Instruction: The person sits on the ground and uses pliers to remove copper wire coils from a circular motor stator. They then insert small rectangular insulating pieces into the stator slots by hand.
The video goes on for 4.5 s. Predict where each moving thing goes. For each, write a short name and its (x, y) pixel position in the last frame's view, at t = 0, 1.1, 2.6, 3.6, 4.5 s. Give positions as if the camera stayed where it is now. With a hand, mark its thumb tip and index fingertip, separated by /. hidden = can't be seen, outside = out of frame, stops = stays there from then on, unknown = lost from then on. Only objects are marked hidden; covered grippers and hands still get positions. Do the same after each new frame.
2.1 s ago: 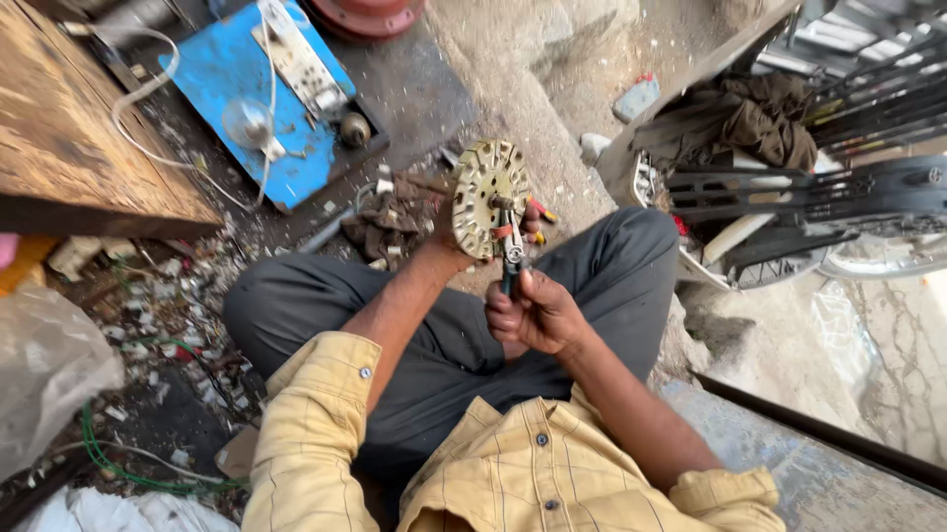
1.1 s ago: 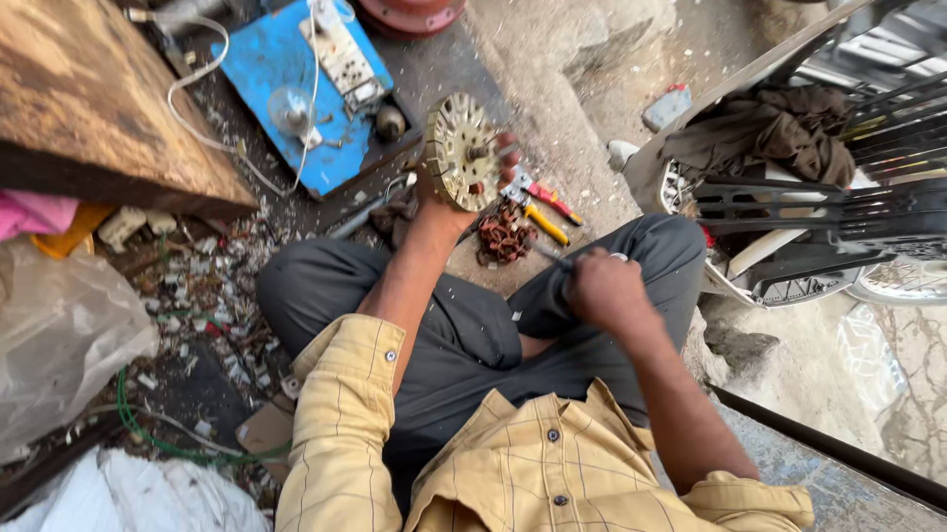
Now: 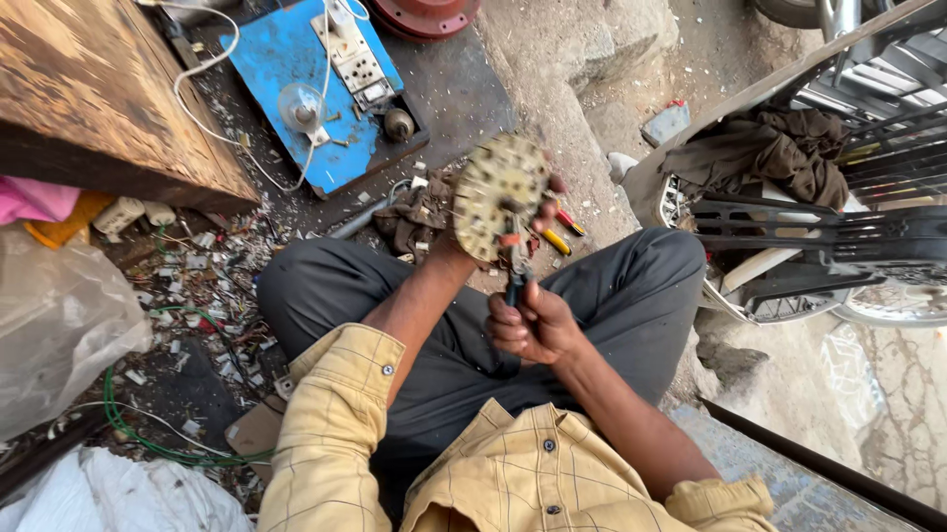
circular slotted motor stator: (500, 198) (483, 198) (519, 229) (529, 206) (559, 205)
blue-handled needle-nose pliers: (515, 270) (489, 297) (495, 283) stops
brown cloth rag: (410, 223) (410, 223) (443, 233) hidden (507, 192)
left hand: (495, 158)/(547, 157) (479, 161)/(474, 156) (420, 214)/(413, 200) (518, 203)/(513, 174) (486, 181)/(491, 179)
right hand: (540, 281)/(536, 317) (504, 314)/(505, 311) (548, 212)/(549, 200) (590, 180)/(512, 165) (611, 186)/(548, 171)

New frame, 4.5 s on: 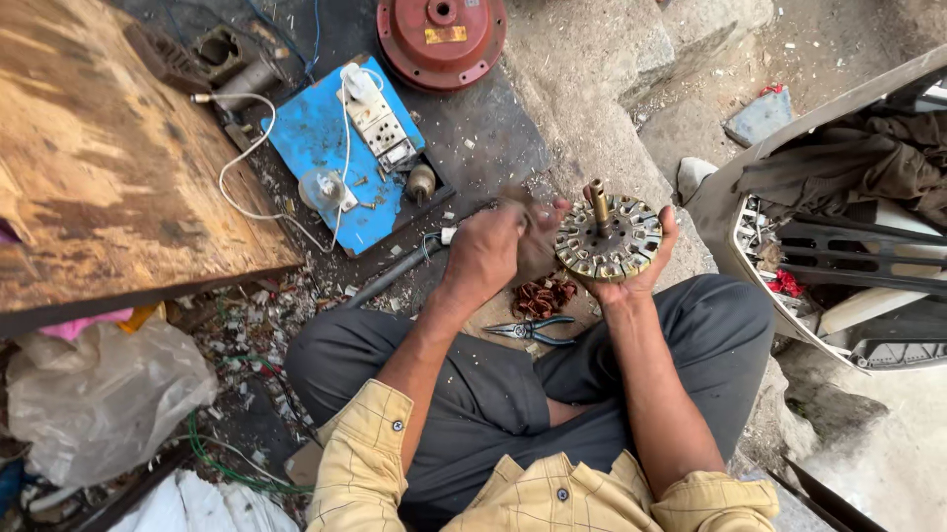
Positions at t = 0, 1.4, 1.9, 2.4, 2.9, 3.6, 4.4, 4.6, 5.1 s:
circular slotted motor stator: (608, 236) (526, 199) (517, 204) (523, 201) (530, 208) (531, 212) (524, 206) (525, 207) (532, 203)
brown cloth rag: (534, 244) (439, 251) stops
left hand: (525, 218)/(530, 215) (503, 196)/(486, 170) (519, 208)/(518, 196) (526, 200)/(523, 197) (528, 199)/(522, 190) (525, 192)/(519, 196) (525, 210)/(524, 205) (526, 209)/(524, 207) (549, 220)/(528, 199)
right hand: (668, 216)/(597, 199) (552, 210)/(565, 186) (526, 211)/(527, 195) (540, 187)/(531, 184) (543, 186)/(534, 179) (543, 187)/(534, 186) (543, 188)/(537, 179) (544, 199)/(538, 193) (639, 152)/(659, 146)

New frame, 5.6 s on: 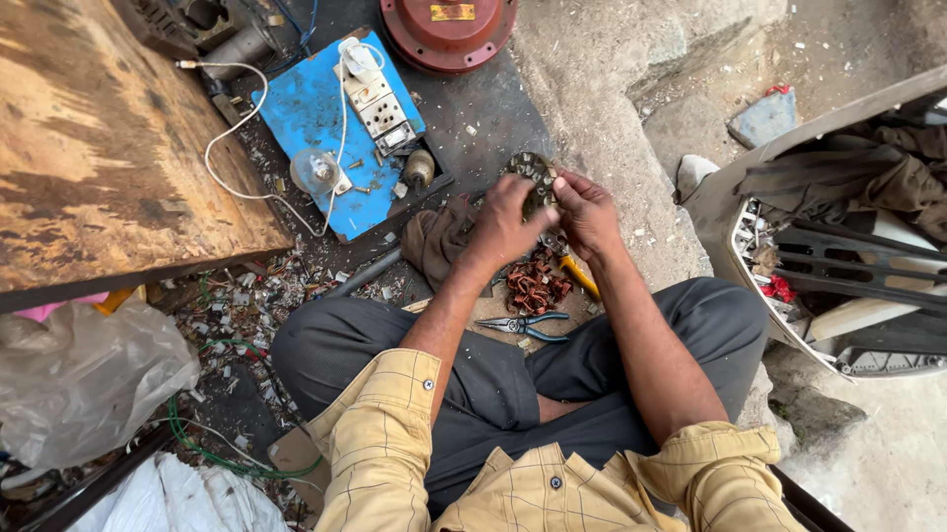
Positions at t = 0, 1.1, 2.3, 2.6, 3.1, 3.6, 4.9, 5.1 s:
left hand: (546, 219)/(531, 186) (562, 216)/(541, 195) (543, 204)/(538, 192) (562, 214)/(526, 174) (536, 217)/(523, 188) (533, 199)/(532, 199) (533, 201)/(529, 178) (525, 198)/(525, 172)
right hand: (557, 174)/(547, 164) (563, 175)/(555, 173) (554, 179)/(546, 172) (628, 160)/(642, 157) (547, 185)/(539, 179) (551, 191)/(547, 179) (579, 169)/(576, 161) (603, 169)/(622, 149)

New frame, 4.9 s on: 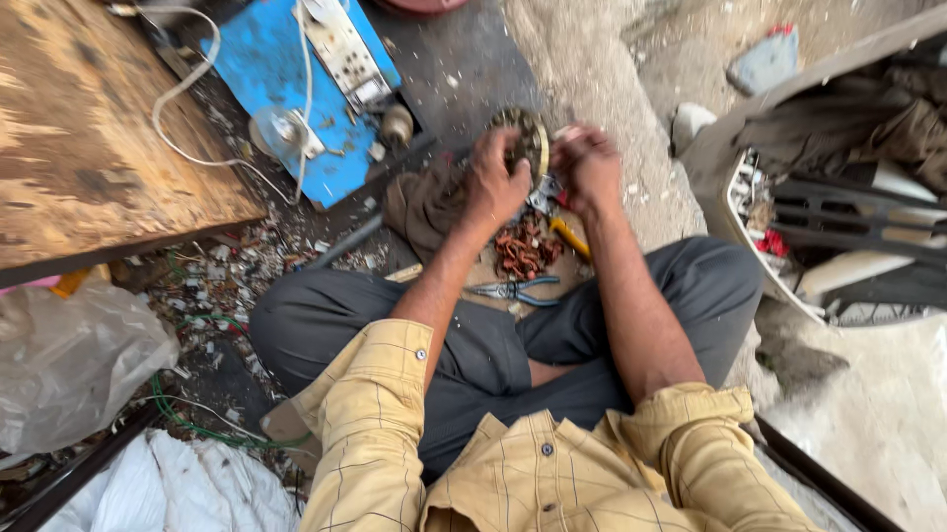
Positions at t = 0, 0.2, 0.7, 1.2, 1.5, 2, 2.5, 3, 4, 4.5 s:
left hand: (521, 158)/(516, 133) (514, 155)/(513, 127) (513, 154)/(513, 144) (512, 154)/(513, 130) (520, 151)/(519, 131) (530, 172)/(524, 132) (545, 191)/(522, 123) (519, 149)/(516, 148) (532, 164)/(533, 138) (542, 191)/(507, 126)
right hand: (569, 123)/(567, 114) (594, 122)/(616, 99) (541, 148)/(536, 128) (561, 121)/(554, 116) (557, 123)/(554, 104) (535, 125)/(532, 122) (561, 114)/(551, 111) (542, 141)/(534, 134) (552, 133)/(546, 118) (617, 115)/(651, 100)

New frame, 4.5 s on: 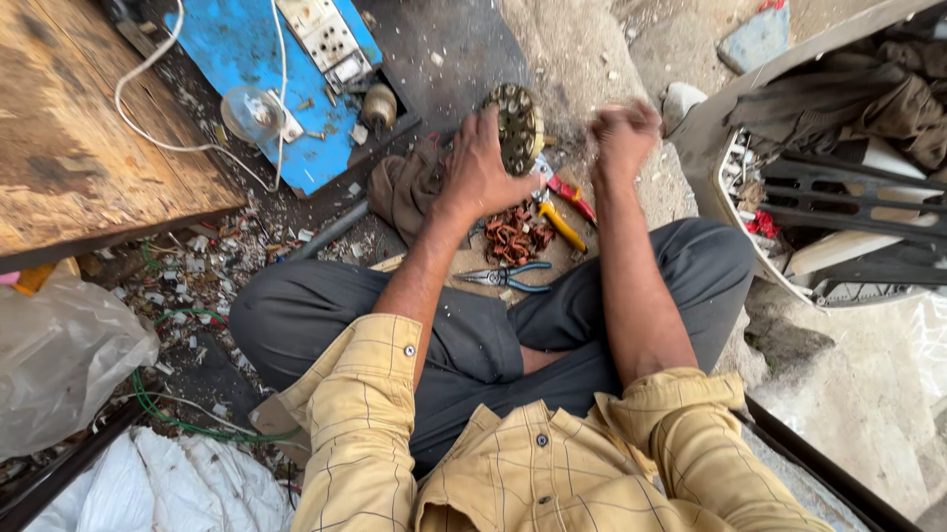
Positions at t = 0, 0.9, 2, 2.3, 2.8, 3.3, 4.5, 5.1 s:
brown cloth rag: (404, 191) (404, 191) (404, 191) (404, 191) (404, 191) (404, 191) (425, 154) (464, 196)
left hand: (532, 174)/(495, 106) (535, 167)/(500, 106) (515, 121)/(510, 120) (524, 131)/(525, 123) (516, 128)/(516, 123) (517, 135)/(525, 115) (501, 118)/(491, 120) (465, 151)/(459, 120)
right hand: (608, 95)/(643, 79) (602, 89)/(609, 84) (538, 118)/(525, 109) (537, 119)/(529, 106) (557, 112)/(554, 96) (568, 97)/(568, 91) (526, 135)/(528, 103) (536, 156)/(535, 98)

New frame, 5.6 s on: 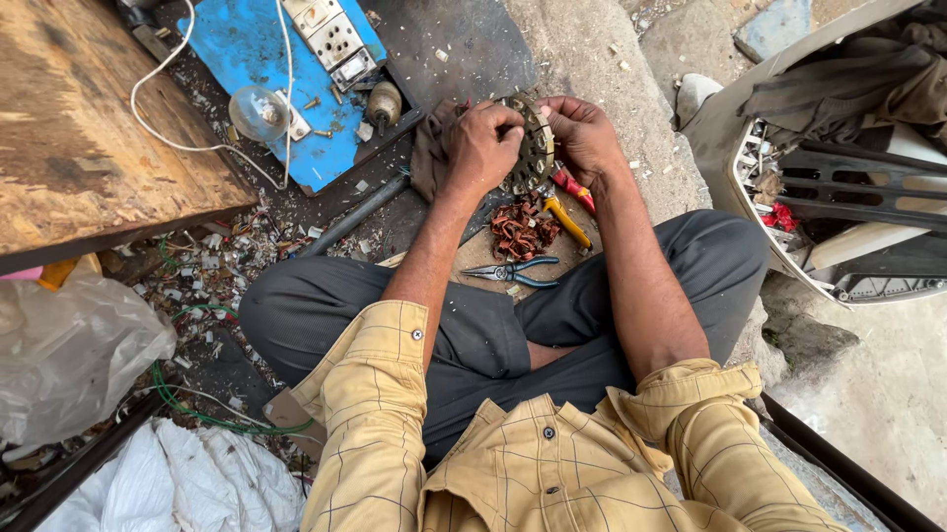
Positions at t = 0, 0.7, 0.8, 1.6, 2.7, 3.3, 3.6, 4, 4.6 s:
circular slotted motor stator: (525, 143) (516, 126) (515, 127) (520, 125) (517, 120) (519, 121) (521, 120) (512, 119) (508, 132)
left hand: (517, 132)/(516, 127) (517, 116)/(519, 100) (519, 121)/(517, 106) (529, 110)/(527, 106) (550, 134)/(529, 101) (551, 137)/(533, 102) (549, 137)/(526, 89) (484, 126)/(498, 102) (516, 123)/(518, 106)
right hand: (537, 103)/(530, 101) (554, 95)/(551, 76) (540, 99)/(533, 78) (549, 100)/(543, 96) (546, 99)/(541, 93) (538, 94)/(536, 93) (550, 90)/(539, 89) (530, 117)/(534, 107) (529, 117)/(524, 108)

